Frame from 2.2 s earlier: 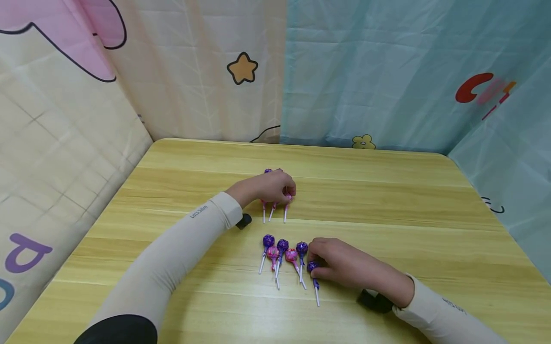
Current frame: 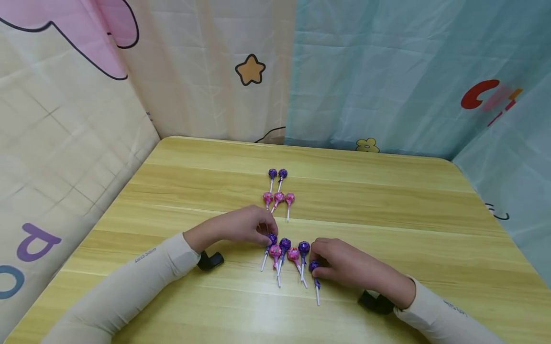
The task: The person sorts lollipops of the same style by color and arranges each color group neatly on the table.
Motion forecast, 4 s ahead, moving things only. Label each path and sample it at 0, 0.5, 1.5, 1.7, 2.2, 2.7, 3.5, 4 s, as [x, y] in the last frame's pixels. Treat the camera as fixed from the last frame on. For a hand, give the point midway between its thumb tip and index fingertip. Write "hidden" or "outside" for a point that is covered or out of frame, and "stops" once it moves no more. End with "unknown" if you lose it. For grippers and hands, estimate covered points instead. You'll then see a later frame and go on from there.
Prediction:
purple lollipop: [317, 279] [316, 252] [293, 173] [291, 174] [291, 178] stops
right hand: [311, 272] [311, 245] [292, 166] [291, 168] [289, 172] [289, 173] [291, 171] [290, 190]

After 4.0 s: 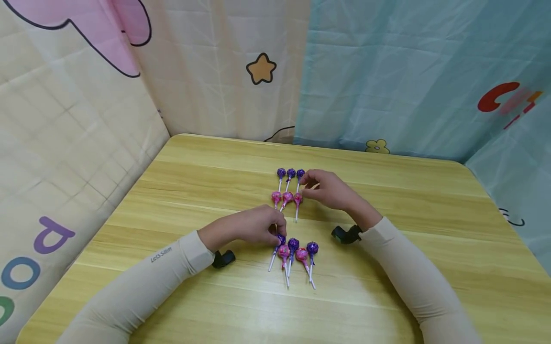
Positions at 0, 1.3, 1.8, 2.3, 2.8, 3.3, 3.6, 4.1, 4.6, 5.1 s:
purple lollipop: [276, 249] [276, 248] [277, 248] [278, 228] [303, 195] [310, 178] [312, 178] [311, 180] [310, 180] hidden
left hand: [278, 243] [279, 243] [279, 242] [281, 221] [305, 189] [312, 173] stops
right hand: [299, 189] [310, 253] [310, 254] unknown

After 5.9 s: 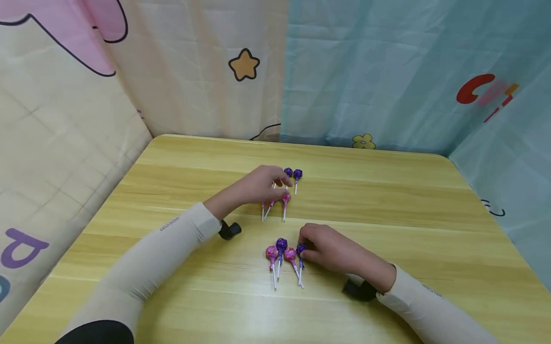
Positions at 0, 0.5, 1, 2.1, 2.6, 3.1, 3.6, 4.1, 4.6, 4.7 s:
purple lollipop: [301, 260] [301, 261] [301, 261] [306, 198] [308, 181] stops
left hand: [288, 192] [271, 244] [272, 254] stops
right hand: [299, 253] [299, 253] [299, 253] [305, 191] [308, 174] stops

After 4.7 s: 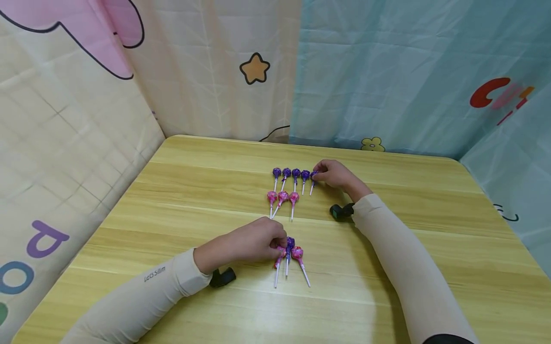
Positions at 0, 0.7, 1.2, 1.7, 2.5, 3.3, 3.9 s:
right hand: [313, 175] [313, 175] [314, 175] [313, 175] [313, 174] [304, 200] [294, 251]

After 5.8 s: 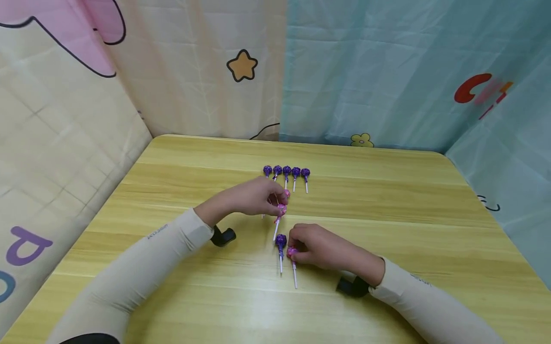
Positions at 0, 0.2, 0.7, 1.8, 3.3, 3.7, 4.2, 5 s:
pink lollipop: [278, 220] [284, 212] [292, 197] [296, 201] stops
pink lollipop: [294, 263] [293, 263] [294, 264] [294, 263] [294, 263] [294, 264] [294, 264] [302, 230]
left hand: [281, 213] [286, 205] [294, 190] [297, 196] [295, 196] [286, 216] [279, 241] [280, 244]
right hand: [289, 256] [289, 256] [289, 256] [289, 255] [289, 256] [290, 256] [289, 256] [298, 223]

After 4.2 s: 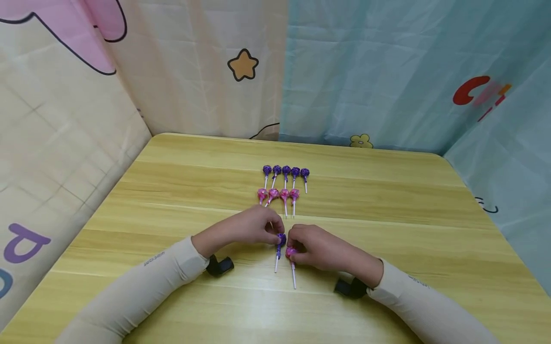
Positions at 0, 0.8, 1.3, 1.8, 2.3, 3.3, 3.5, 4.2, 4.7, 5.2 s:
pink lollipop: [293, 264] [302, 230] [308, 201] stops
purple lollipop: [279, 249] [279, 250] [279, 250] [278, 249] [278, 250] [279, 249] [280, 249] [280, 250] [290, 225] [298, 196]
left hand: [278, 240] [279, 243] [280, 243] [280, 243] [280, 243] [279, 243] [280, 243] [280, 242] [290, 217] [302, 188]
right hand: [288, 256] [297, 223] [306, 195] [305, 192] [302, 195] [304, 194] [306, 194] [311, 196] [322, 199] [342, 207]

